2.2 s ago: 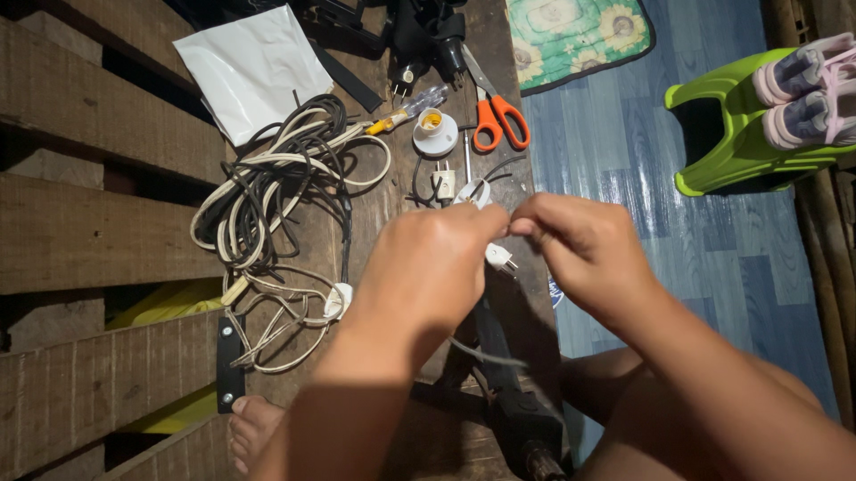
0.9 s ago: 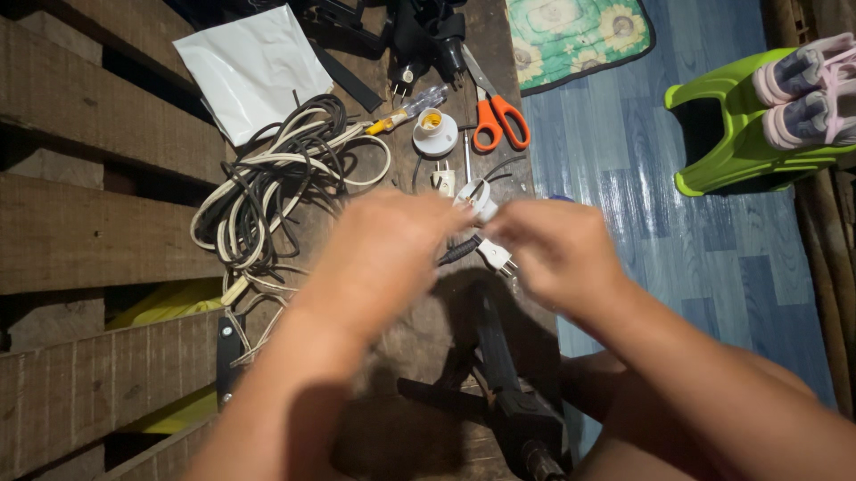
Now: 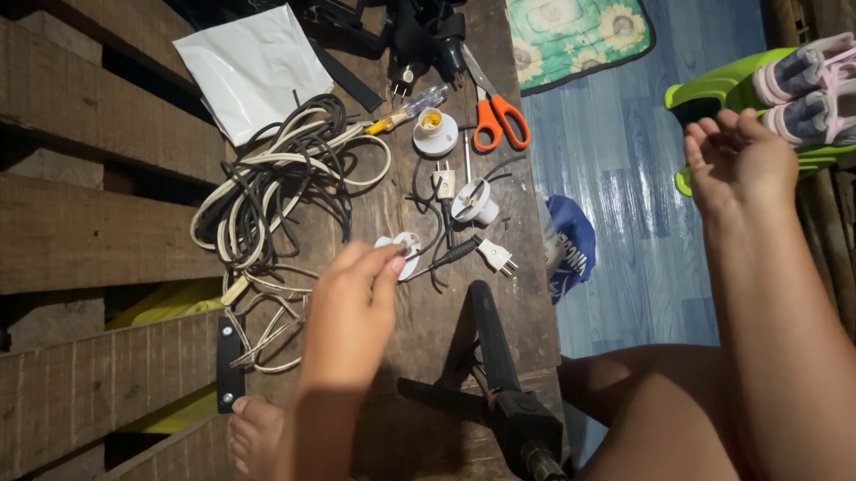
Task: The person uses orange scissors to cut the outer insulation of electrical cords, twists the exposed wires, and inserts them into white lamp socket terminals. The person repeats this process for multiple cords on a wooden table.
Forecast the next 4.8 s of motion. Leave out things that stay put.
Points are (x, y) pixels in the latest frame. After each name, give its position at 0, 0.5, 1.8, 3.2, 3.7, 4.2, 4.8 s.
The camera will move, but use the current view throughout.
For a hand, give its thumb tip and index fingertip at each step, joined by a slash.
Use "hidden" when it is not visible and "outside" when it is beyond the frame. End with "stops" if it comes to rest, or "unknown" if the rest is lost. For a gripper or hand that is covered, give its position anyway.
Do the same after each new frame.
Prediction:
short dark wire piece: (407, 254) (443, 262) (479, 216) (416, 206) (518, 263) (512, 236) (475, 219)
left hand: (396, 262)/(397, 248) (436, 268)/(438, 258) (481, 215)/(478, 207) (470, 224)/(470, 217) (517, 256)/(548, 281) (529, 262)/(513, 263) (455, 223)/(463, 221)
right hand: (749, 114)/(721, 116) (503, 211)/(488, 176) (506, 211)/(503, 217) (508, 202)/(506, 208) (522, 209)/(520, 216) (521, 216)/(521, 219) (501, 208)/(512, 210)

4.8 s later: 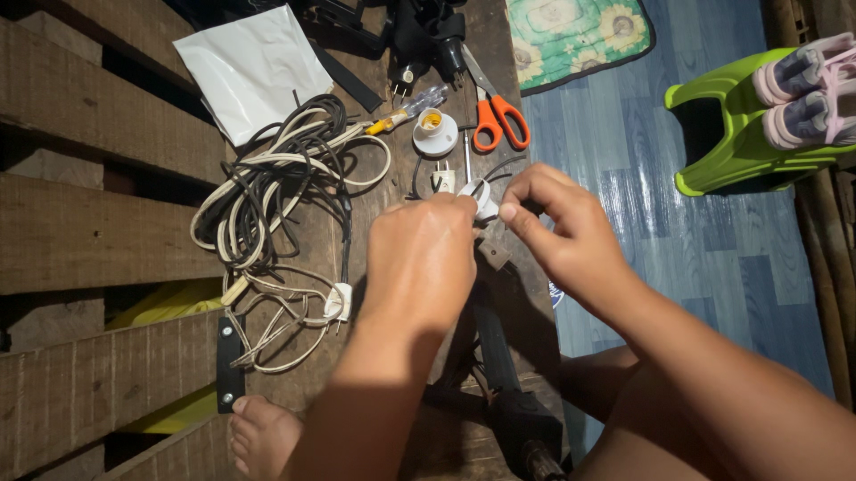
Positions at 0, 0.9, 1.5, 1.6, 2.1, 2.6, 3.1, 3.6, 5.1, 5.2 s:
short dark wire piece: (479, 224) (466, 225) (399, 207) (399, 213) (391, 213) (387, 213) (389, 210) (492, 216) (386, 190) (388, 187)
left hand: (458, 228)/(467, 227) (482, 232)/(469, 215) (486, 230)/(484, 227) (486, 232)/(488, 228) (488, 217)/(489, 213) (483, 219)/(483, 224) (491, 224)/(489, 225) (489, 217)/(488, 218) (473, 213)/(474, 218) (474, 217)/(477, 218)
right hand: (504, 213)/(515, 215) (502, 213)/(504, 220) (506, 207)/(513, 210) (507, 208)/(517, 207) (531, 188)/(514, 199) (522, 196)/(510, 205) (518, 198)/(510, 205) (526, 199)/(511, 197) (507, 222)/(506, 205) (506, 222)/(505, 210)

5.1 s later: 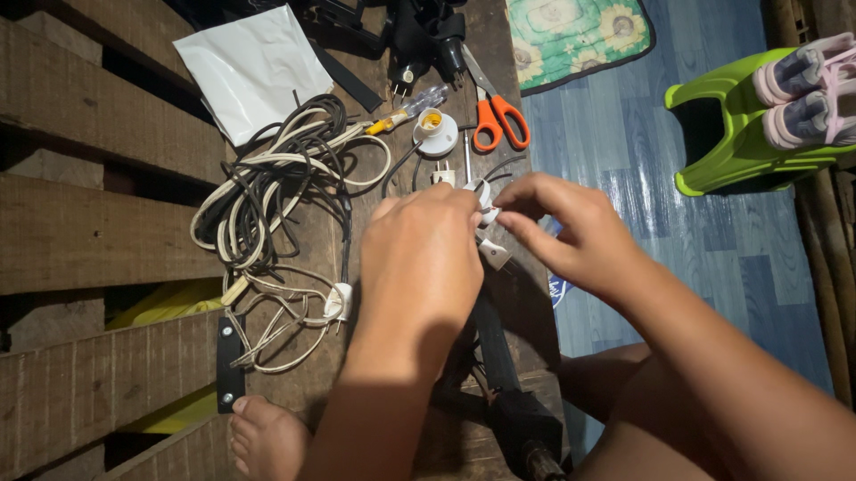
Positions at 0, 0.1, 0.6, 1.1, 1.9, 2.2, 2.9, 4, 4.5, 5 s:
short dark wire piece: (385, 190) (388, 187) (394, 184) (396, 210) (397, 240) (425, 236) (450, 235) (462, 233) stops
white lamp socket with black wire attached: hidden hidden hidden hidden (431, 240) (478, 226) (489, 228) (490, 227) (488, 230) (489, 236)
left hand: (473, 213)/(474, 217) (473, 217)/(476, 218) (484, 216)/(491, 207) (475, 237)/(485, 223) (405, 237)/(397, 241) (439, 222)/(435, 213) (437, 239)/(456, 221) (452, 237)/(457, 224) (445, 239)/(454, 228) (450, 239)/(454, 233)
right hand: (506, 222)/(505, 205) (506, 222)/(504, 209) (516, 228)/(514, 215) (498, 227)/(500, 230) (456, 288)/(450, 203) (470, 276)/(468, 180) (484, 279)/(474, 180) (484, 280)/(476, 176) (484, 283)/(474, 180) (482, 285)/(471, 189)

